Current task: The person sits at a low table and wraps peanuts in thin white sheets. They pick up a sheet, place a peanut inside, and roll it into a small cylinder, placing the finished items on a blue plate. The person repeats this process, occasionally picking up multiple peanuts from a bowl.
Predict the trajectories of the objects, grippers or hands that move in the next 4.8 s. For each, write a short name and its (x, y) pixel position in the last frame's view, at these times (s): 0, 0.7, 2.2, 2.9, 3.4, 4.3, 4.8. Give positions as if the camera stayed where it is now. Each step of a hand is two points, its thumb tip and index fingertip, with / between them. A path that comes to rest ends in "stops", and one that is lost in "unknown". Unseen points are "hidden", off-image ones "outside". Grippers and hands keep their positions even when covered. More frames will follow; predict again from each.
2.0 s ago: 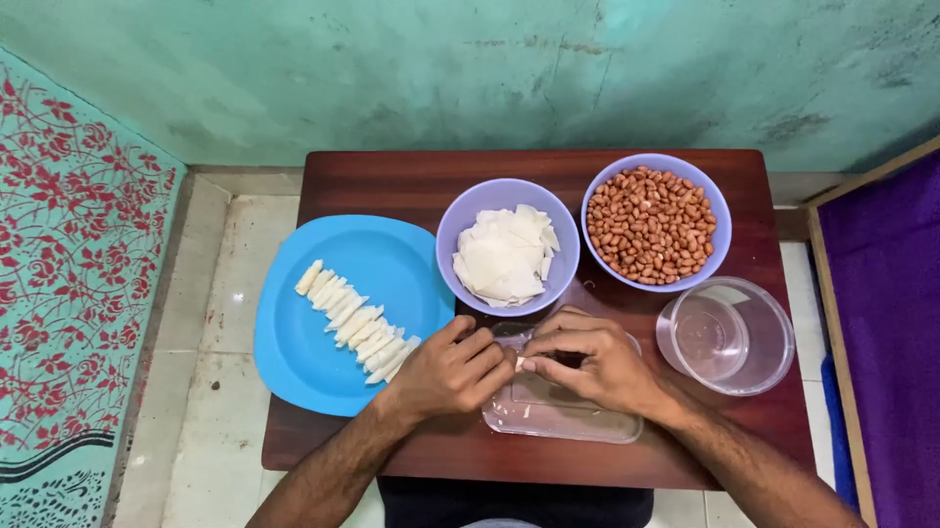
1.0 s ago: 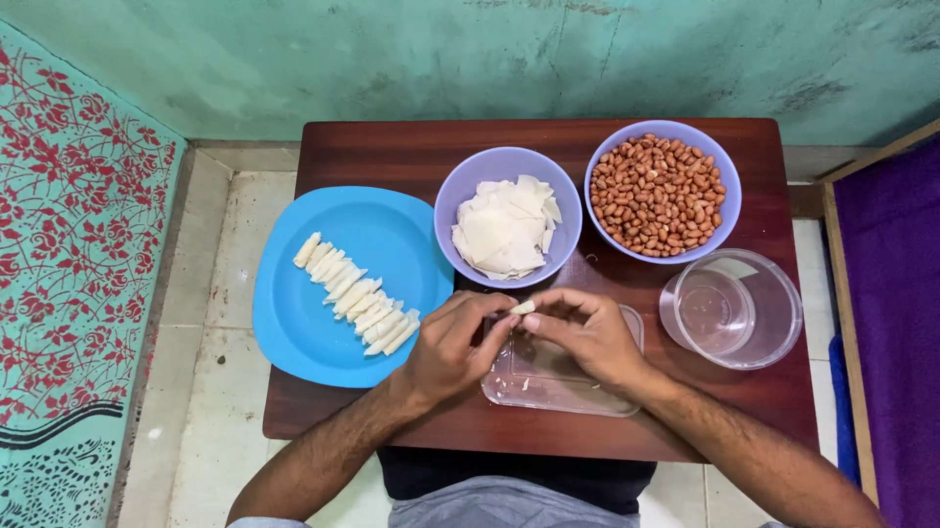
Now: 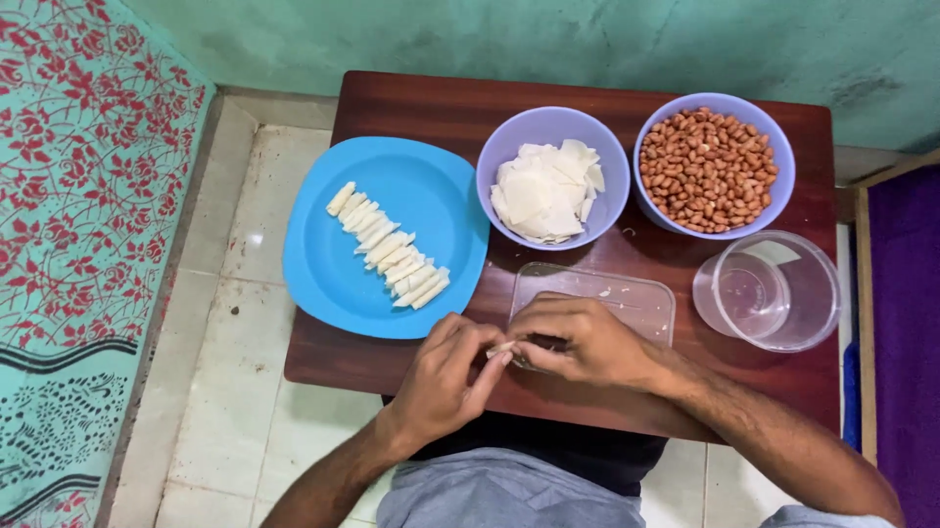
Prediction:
thin white sheet, rolled into a cylinder: (502, 349) (410, 311) (463, 334) (606, 346) (604, 336) (607, 324) (608, 327)
left hand: (504, 356)/(503, 344) (401, 318)/(398, 316) (434, 321)/(447, 319) (605, 336)/(637, 298) (609, 338)/(621, 314) (600, 345)/(595, 339) (600, 348)/(597, 335)
right hand: (522, 354)/(510, 343) (430, 310)/(417, 307) (478, 327)/(493, 330) (620, 341)/(634, 345) (616, 342)/(615, 331) (620, 308)/(625, 299) (621, 351)/(628, 341)

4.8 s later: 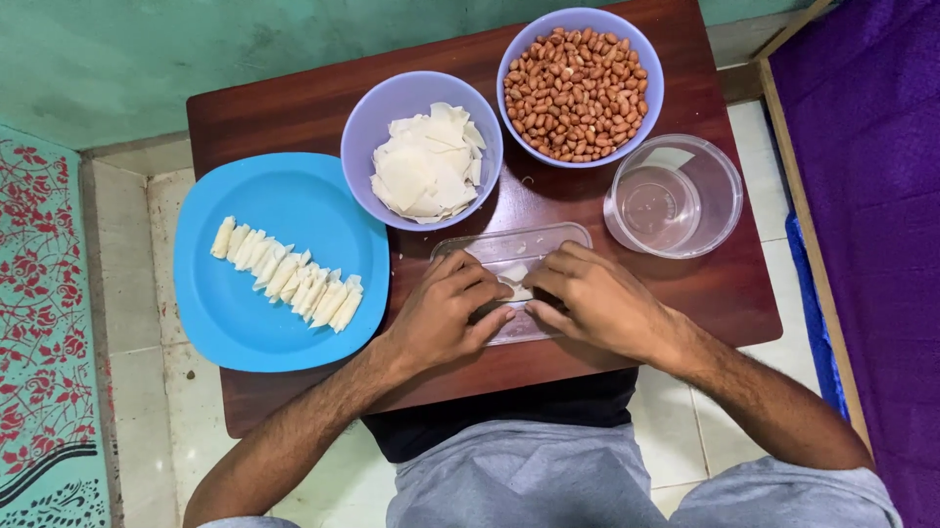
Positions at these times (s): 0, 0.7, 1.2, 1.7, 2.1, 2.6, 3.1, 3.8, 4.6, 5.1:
left hand: (512, 309)/(507, 297) (508, 310)/(507, 305) (509, 304)/(506, 300) (512, 303)/(507, 300) (513, 303)/(508, 302) (515, 295)/(507, 295) (513, 298)/(505, 299) (513, 287)/(506, 288) (506, 282)/(504, 277) (504, 279)/(496, 281)
right hand: (535, 304)/(540, 292) (524, 311)/(525, 296) (527, 307)/(525, 302) (528, 307)/(525, 303) (528, 304)/(528, 302) (530, 302)/(524, 295) (528, 297)/(528, 295) (527, 288)/(523, 284) (522, 281)/(526, 281) (517, 280)/(524, 278)

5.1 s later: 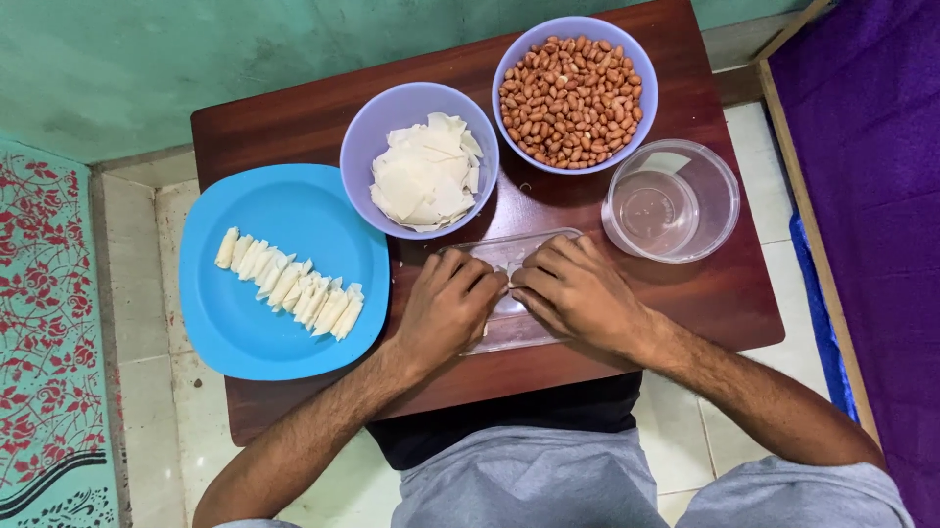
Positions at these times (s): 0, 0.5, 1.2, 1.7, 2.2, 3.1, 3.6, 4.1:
thin white sheet, rolled into a cylinder: (508, 280) (504, 280) (502, 280) (499, 281) (477, 282) (479, 274) (485, 278) (489, 283)
left hand: (503, 284)/(496, 287) (498, 281)/(490, 287) (501, 285)/(491, 284) (495, 279)/(483, 286) (475, 280)/(475, 283) (463, 275)/(467, 277) (466, 283)/(469, 288) (473, 291)/(470, 290)
right hand: (516, 285)/(523, 283) (512, 285)/(517, 280) (509, 278)/(513, 274) (508, 282)/(516, 278) (492, 289)/(476, 279) (482, 284)/(477, 279) (488, 290)/(482, 274) (489, 292)/(482, 286)

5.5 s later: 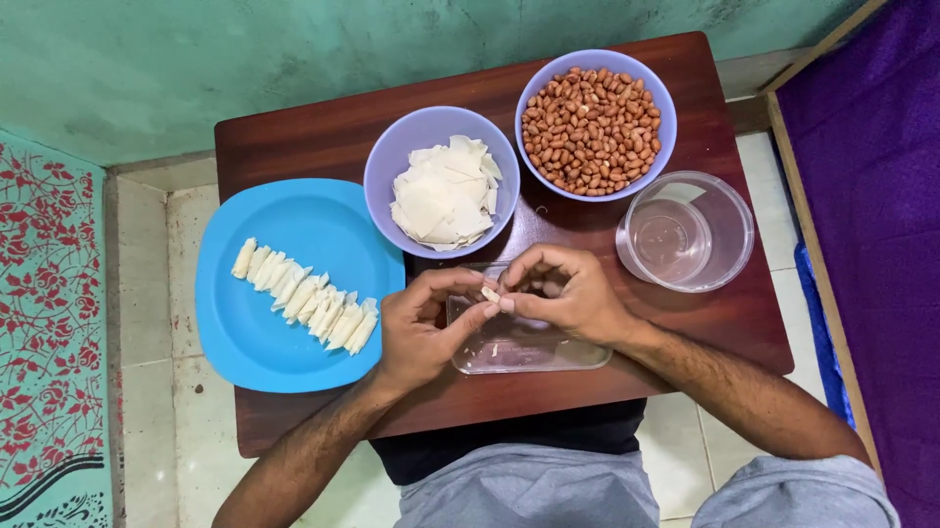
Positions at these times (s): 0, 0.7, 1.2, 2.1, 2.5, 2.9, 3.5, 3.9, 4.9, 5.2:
thin white sheet, rolled into a cylinder: (491, 295) (502, 293) (411, 360) (319, 349) (329, 349) (332, 348) (360, 343) stops
left hand: (502, 308)/(485, 277) (492, 312)/(484, 300) (404, 364)/(403, 372) (288, 360)/(289, 361) (291, 353)/(291, 353) (289, 351)/(288, 350) (328, 323)/(331, 324) (433, 224)/(441, 190) (406, 212)/(417, 206) (412, 239)/(412, 213)
right hand: (506, 308)/(512, 286) (512, 305)/(506, 290) (413, 364)/(409, 358) (322, 343)/(312, 344) (323, 333)/(317, 337) (321, 328)/(316, 335) (364, 281)/(356, 285) (482, 168)/(486, 160) (479, 191)/(467, 173) (474, 166)/(465, 152)

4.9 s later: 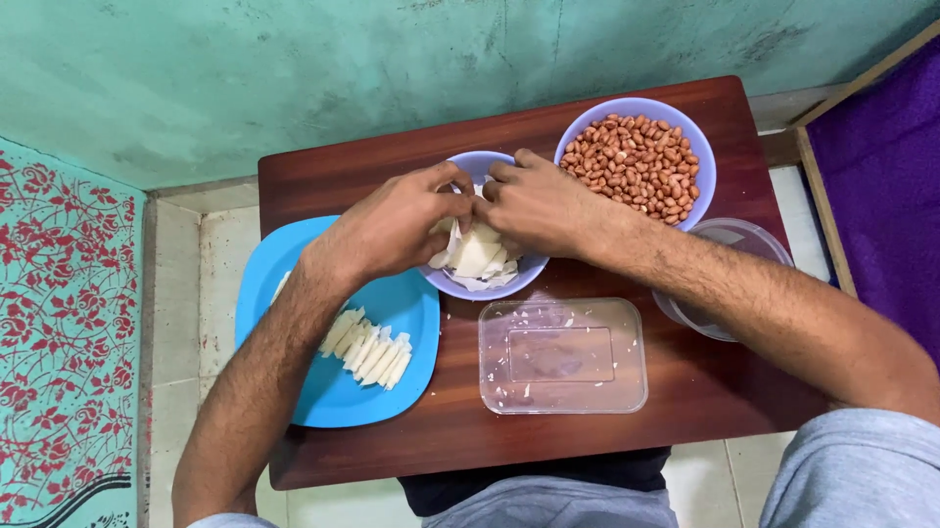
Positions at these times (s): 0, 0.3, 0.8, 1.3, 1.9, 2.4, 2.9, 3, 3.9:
thin white square sheet: hidden hidden (446, 222) (458, 196) (468, 200) (489, 214) (504, 259) (512, 279) (519, 324)
left hand: (438, 244)/(450, 238) (443, 269)/(444, 245) (446, 236)/(449, 221) (439, 210)/(455, 187) (450, 207)/(443, 186) (473, 219)/(473, 201) (485, 263)/(478, 252) (496, 278)/(490, 271) (507, 326)/(501, 314)
right hand: (506, 225)/(496, 208) (503, 202)/(495, 189) (522, 236)/(512, 219) (507, 222)/(506, 207) (503, 200)/(500, 210) (512, 217)/(511, 212) (518, 280)/(505, 231) (521, 280)/(510, 253) (550, 316)/(538, 318)

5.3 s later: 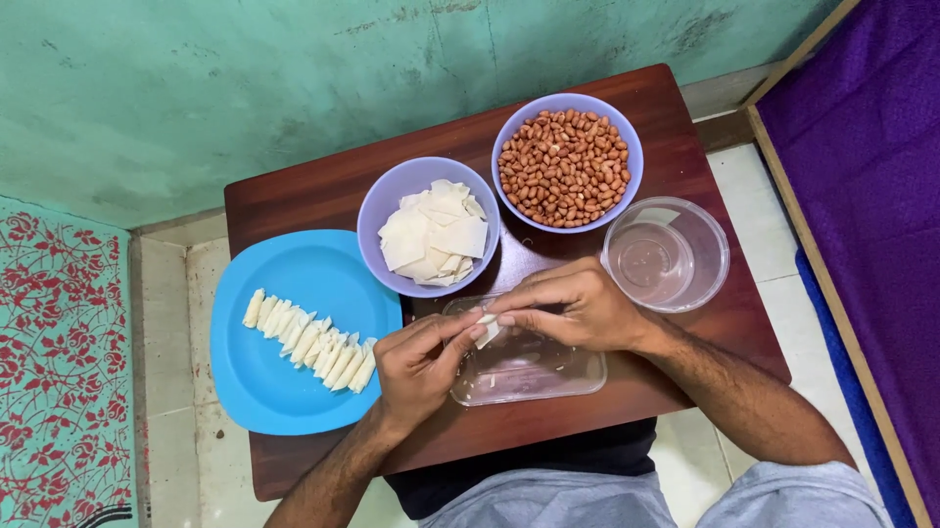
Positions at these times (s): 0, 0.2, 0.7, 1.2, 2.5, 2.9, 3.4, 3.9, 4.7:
thin white square sheet: (486, 327) (490, 323) (485, 327) (487, 330) (489, 333) (500, 330) (479, 307) (483, 311) (493, 319)
left hand: (479, 328)/(478, 318) (477, 325)/(476, 315) (479, 329)/(476, 315) (480, 327)/(478, 316) (485, 328)/(480, 319) (500, 333)/(492, 315) (475, 318)/(475, 307) (459, 314)/(459, 302) (476, 323)/(474, 308)
right hand: (508, 322)/(495, 315) (506, 323)/(491, 306) (499, 323)/(489, 317) (501, 319)/(493, 314) (498, 322)/(490, 318) (496, 308)/(504, 298) (493, 322)/(492, 319) (503, 306)/(494, 304) (511, 314)/(499, 314)

